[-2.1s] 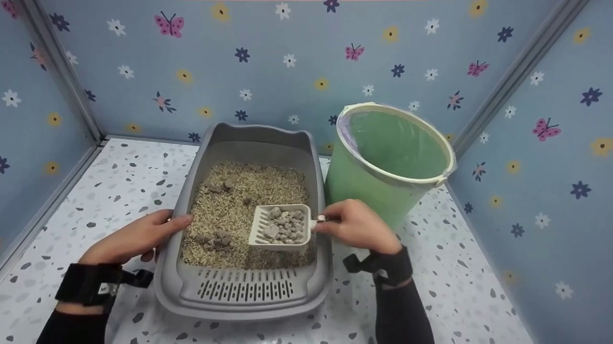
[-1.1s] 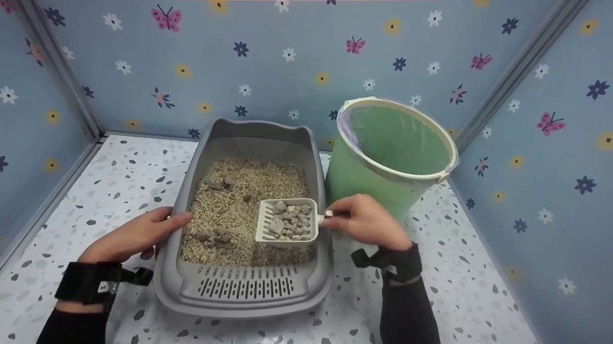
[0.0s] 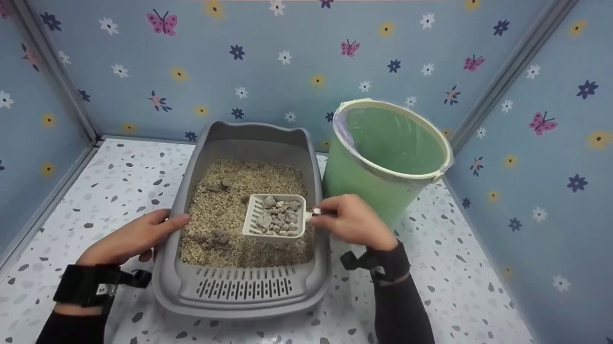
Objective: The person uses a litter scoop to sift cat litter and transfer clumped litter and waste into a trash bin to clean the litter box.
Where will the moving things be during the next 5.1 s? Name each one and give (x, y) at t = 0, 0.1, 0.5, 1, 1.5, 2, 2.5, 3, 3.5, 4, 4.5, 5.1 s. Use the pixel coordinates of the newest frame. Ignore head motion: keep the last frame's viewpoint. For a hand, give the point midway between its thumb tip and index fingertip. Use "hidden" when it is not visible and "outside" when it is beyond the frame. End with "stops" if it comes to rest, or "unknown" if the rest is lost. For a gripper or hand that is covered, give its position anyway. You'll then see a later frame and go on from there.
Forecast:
white slotted litter scoop: (277, 216) (277, 214) (280, 207) (310, 166) (356, 135) (386, 127) (387, 129) (386, 133) (386, 131) (386, 113) (305, 147) (246, 174)
right hand: (304, 217) (304, 216) (309, 209) (345, 179) (386, 154) (404, 146) (409, 152) (412, 147) (422, 141) (412, 134) (337, 160) (277, 174)

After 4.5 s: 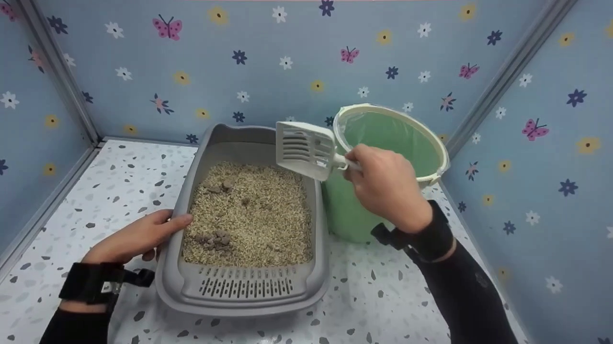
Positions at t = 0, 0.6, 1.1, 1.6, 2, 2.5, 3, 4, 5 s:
white slotted litter scoop: (306, 150) (248, 175) (230, 169) (216, 182) (220, 198) (228, 223) (250, 182) (245, 217) (284, 230)
right hand: (338, 163) (279, 176) (250, 165) (234, 176) (239, 199) (248, 219) (267, 181) (271, 212) (294, 191)

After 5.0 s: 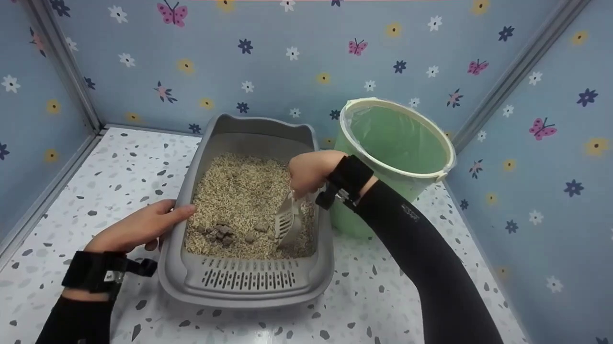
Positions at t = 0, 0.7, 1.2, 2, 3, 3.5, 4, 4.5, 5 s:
white slotted litter scoop: (287, 223) (264, 229) (250, 233) (235, 232) (225, 224) (237, 216) (256, 209) (249, 194) (249, 205)
right hand: (299, 184) (281, 202) (271, 216) (255, 215) (249, 207) (261, 198) (275, 186) (260, 179) (263, 187)

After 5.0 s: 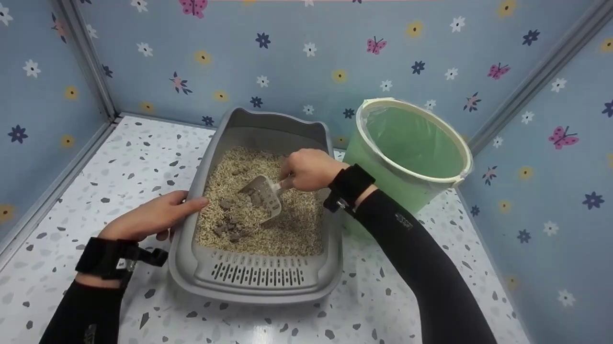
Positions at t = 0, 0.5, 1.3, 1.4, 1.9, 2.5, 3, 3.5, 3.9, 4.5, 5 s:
white slotted litter scoop: (261, 200) (259, 217) (239, 207) (237, 207) (230, 208) (232, 211) (233, 213) (229, 200) (244, 180) (271, 176) (289, 189)
right hand: (275, 183) (280, 203) (256, 195) (254, 195) (251, 196) (256, 206) (253, 209) (254, 201) (272, 191) (294, 192) (309, 199)

